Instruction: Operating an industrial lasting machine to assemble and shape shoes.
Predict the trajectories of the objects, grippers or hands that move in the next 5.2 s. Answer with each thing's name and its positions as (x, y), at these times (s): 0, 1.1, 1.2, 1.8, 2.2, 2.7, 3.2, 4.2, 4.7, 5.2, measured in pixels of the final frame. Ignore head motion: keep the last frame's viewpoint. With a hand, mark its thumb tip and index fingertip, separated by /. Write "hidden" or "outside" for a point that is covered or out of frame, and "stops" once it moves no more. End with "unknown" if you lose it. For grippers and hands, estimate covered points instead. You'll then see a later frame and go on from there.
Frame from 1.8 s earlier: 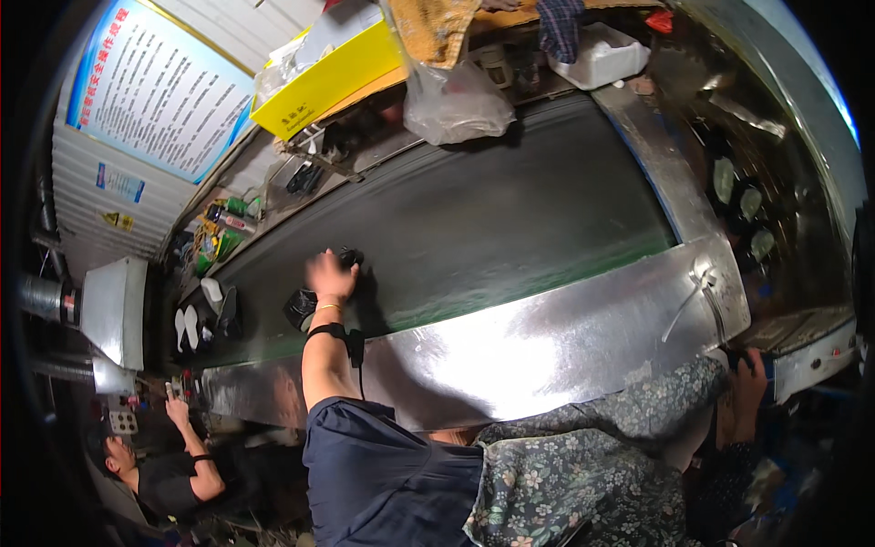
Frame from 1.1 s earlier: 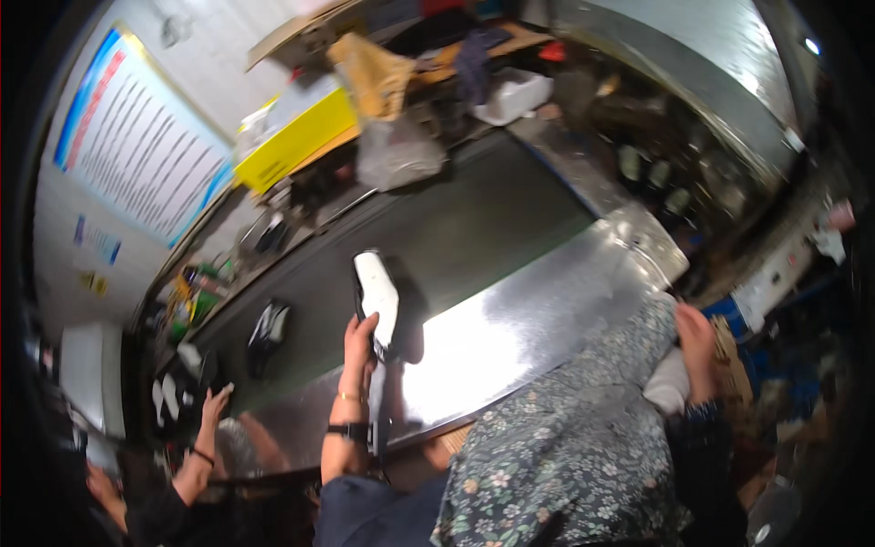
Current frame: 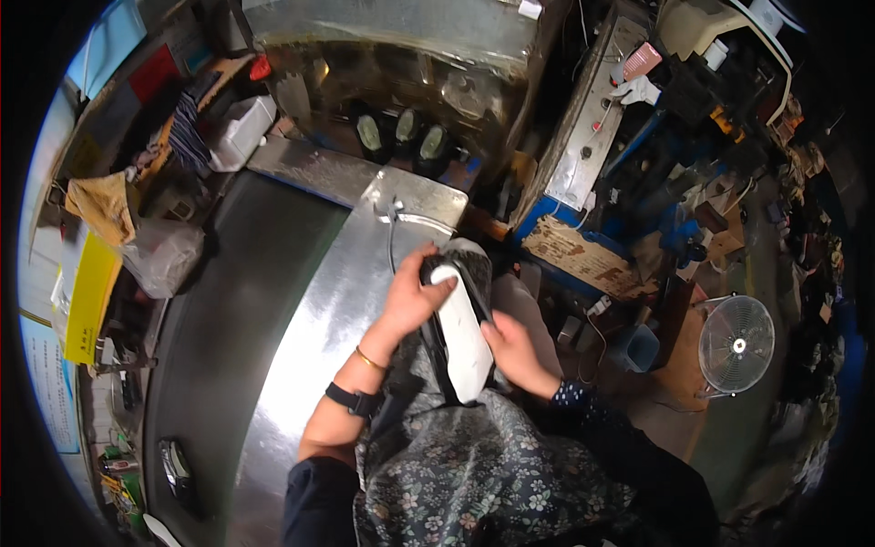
black shoe with white insole: (458, 328) (463, 326) (456, 328) (462, 316) (478, 400) (480, 384) (483, 373) (509, 378) (512, 377) (506, 384)
metal lasting pincers: (402, 223) (402, 223) (402, 223) (402, 223) (402, 223) (402, 223) (470, 257) (552, 360) (546, 372) (562, 388)
left hand: (452, 281)/(433, 249) (426, 275)/(448, 268) (426, 279)/(432, 278) (398, 277)/(421, 277) (503, 394)/(502, 365) (512, 374)/(513, 351) (495, 377)/(492, 348) (516, 378)/(513, 341) (538, 350)/(532, 361) (539, 358)/(528, 365)
right hand: (480, 320)/(477, 305) (477, 340)/(474, 308) (467, 341)/(472, 309) (486, 347)/(485, 291) (510, 378)/(510, 363) (398, 250)/(432, 224) (474, 304)/(479, 302) (556, 386)/(566, 387) (548, 385)/(551, 377) (566, 412)/(568, 408)

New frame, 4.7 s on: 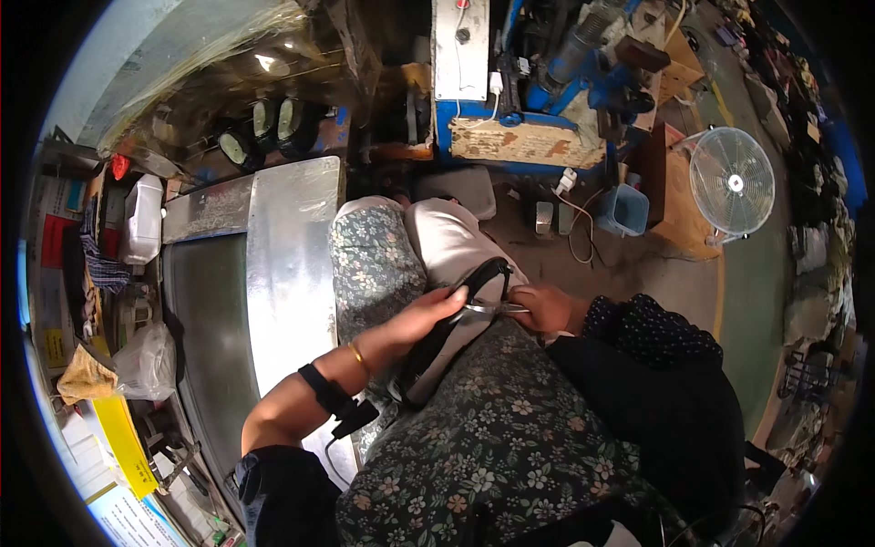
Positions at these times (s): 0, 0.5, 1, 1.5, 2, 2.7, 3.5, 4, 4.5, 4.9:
black shoe with white insole: (455, 332) (458, 338) (444, 338) (414, 350) (405, 283) (658, 25) outside outside hidden hidden
black shoe with white insole: (243, 491) (243, 491) (243, 491) (243, 491) (243, 491) hidden hidden hidden (234, 484) (230, 475)
metal lasting pincers: (495, 309) (516, 324) (518, 291) (287, 234) (276, 275) stops
left hand: (467, 296)/(476, 301) (481, 297)/(479, 302) (477, 319)/(471, 303) (413, 366)/(419, 320) (342, 283)/(337, 263) (401, 340)/(394, 312) (396, 329)/(386, 308) (352, 338)/(340, 319) (273, 483)/(267, 509) (264, 470)/(265, 484)
right hand: (509, 318)/(510, 305) (532, 349)/(540, 336) (512, 313)/(521, 314) (309, 253)/(305, 237) (449, 248)/(438, 255) (666, 41)/(679, 17) (621, 27)/(638, 2) (605, 4)/outside (567, 22)/(556, 3) (528, 208)/(524, 191)

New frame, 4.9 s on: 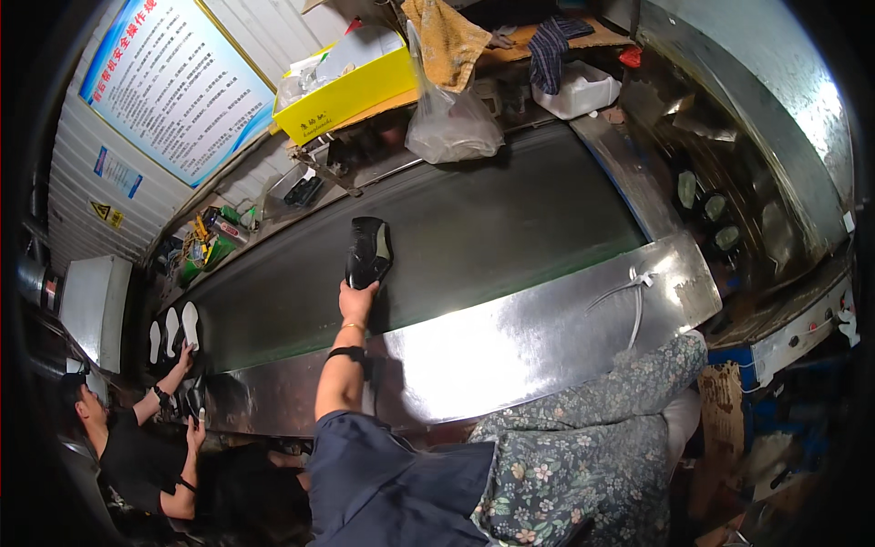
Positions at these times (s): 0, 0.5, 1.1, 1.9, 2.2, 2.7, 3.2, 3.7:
black shoe with white insole: (368, 254) (604, 328) (749, 453) (717, 428) (719, 438) (723, 414) (715, 411) (688, 374)
left hand: (369, 285)/(345, 284) (534, 341)/(558, 326) (706, 356)/(706, 362) (679, 387)/(689, 362) (679, 380)/(689, 355) (665, 352)/(660, 343) (697, 328)/(672, 337) (623, 358)/(611, 324)
right hand: (704, 457)/(711, 447) (707, 357)/(728, 316) (698, 388)/(710, 372) (670, 400)/(658, 402) (663, 419)/(673, 399) (661, 398)/(684, 386) (700, 325)/(690, 328) (749, 352)/(755, 331)

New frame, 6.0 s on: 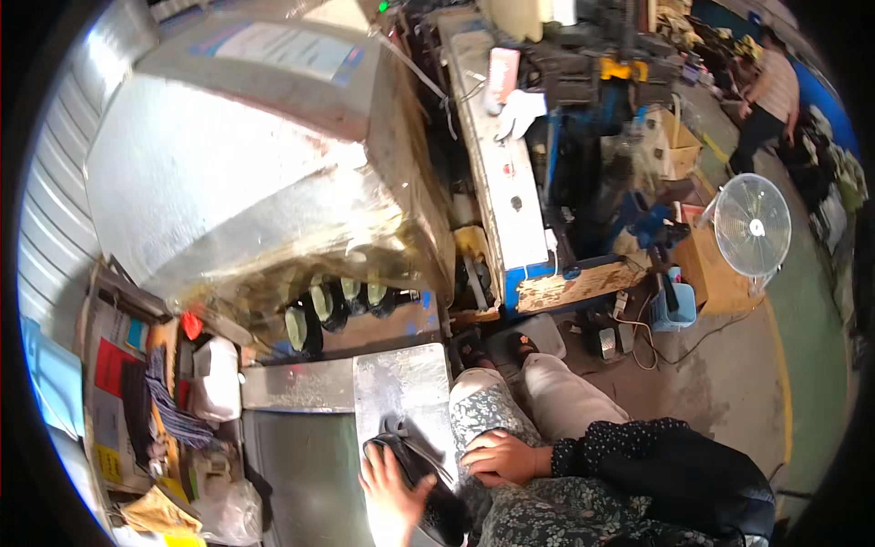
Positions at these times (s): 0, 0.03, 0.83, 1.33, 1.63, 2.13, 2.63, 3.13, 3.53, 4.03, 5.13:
black shoe with white insole: (418, 487) (415, 492) (722, 270) (701, 134) (687, 134) (689, 132) (665, 103) (661, 80) (694, 118) stops
left hand: (418, 475)/(376, 443) (435, 497)/(387, 465) (513, 475)/(499, 448) (505, 468)/(494, 451) (503, 469)/(502, 454) (499, 460)/(493, 445) (497, 462)/(495, 449) (500, 462)/(494, 451) (451, 493)/(437, 485) outside (453, 535)/(419, 528)
right hand: (480, 477)/(473, 475) (478, 478)/(471, 475) (691, 312)/(688, 239) (684, 152)/(684, 114) (670, 151)/(663, 114) (657, 186)/(659, 137) (634, 148)/(636, 108) (633, 120)/(635, 84) (580, 281)/(570, 270) (471, 486)/(465, 485) (499, 488)/(491, 487)

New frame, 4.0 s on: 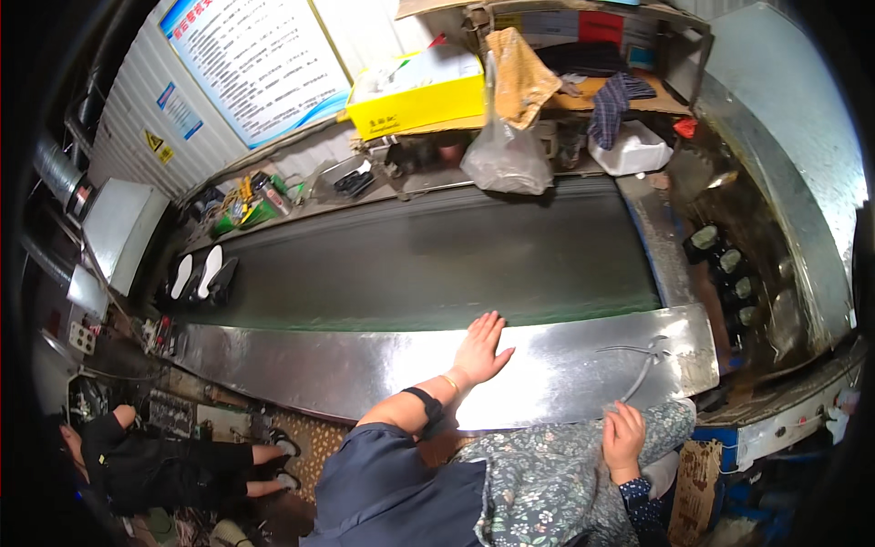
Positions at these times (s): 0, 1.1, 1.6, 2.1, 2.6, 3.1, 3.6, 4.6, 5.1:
black shoe with white insole: hidden hidden hidden hidden (743, 459) (644, 296) (676, 194) (698, 225) (698, 225)
black shoe with white insole: hidden (296, 292) (296, 292) (296, 292) (296, 292) (296, 292) (296, 292) (296, 292) (328, 281)
left hand: (511, 349)/(501, 319) (538, 401)/(548, 369) (528, 392)/(540, 364) (624, 440)/(641, 430) (729, 346)/(717, 397) (613, 271)/(617, 275) (679, 200)/(672, 184) (515, 279)/(528, 254) (359, 287)/(348, 280)
right hand: (608, 421)/(609, 416) (608, 447)/(610, 440) unknown

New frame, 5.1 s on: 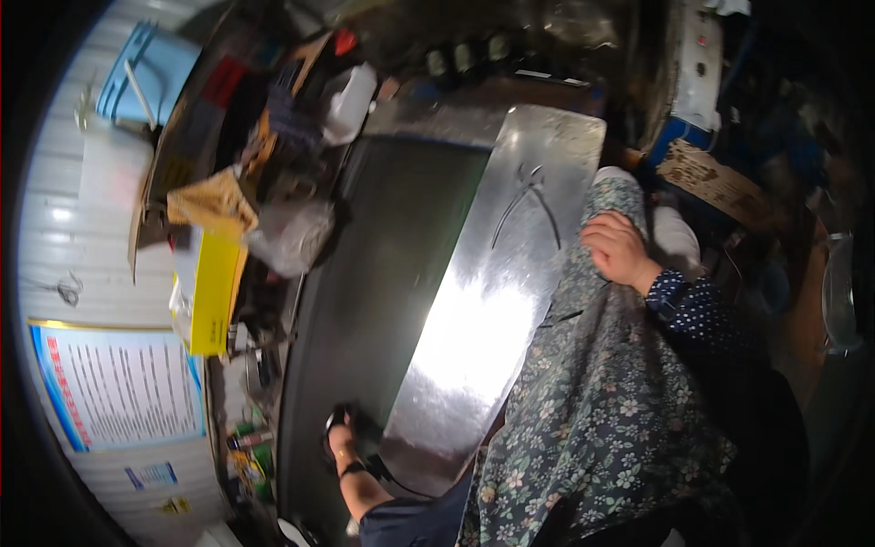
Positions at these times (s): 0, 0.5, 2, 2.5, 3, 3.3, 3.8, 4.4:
black shoe with white insole: (338, 429) (353, 440) (644, 289) (640, 276) (662, 285) (634, 277) (616, 269) (564, 266)
left hand: (344, 414)/(337, 419) (338, 420)/(332, 424) (614, 229)/(595, 185) (615, 240)/(595, 211) (617, 234)/(595, 203) (571, 225)/(557, 228) (564, 171)/(577, 195) (485, 222)/(505, 213)
right hand: (596, 248)/(587, 242) (594, 251)/(587, 243) (622, 241)/(622, 222) (629, 242)/(618, 249) (630, 261)/(627, 241) (605, 248)/(611, 229) (615, 167)/(599, 192) (584, 309)/(576, 251)

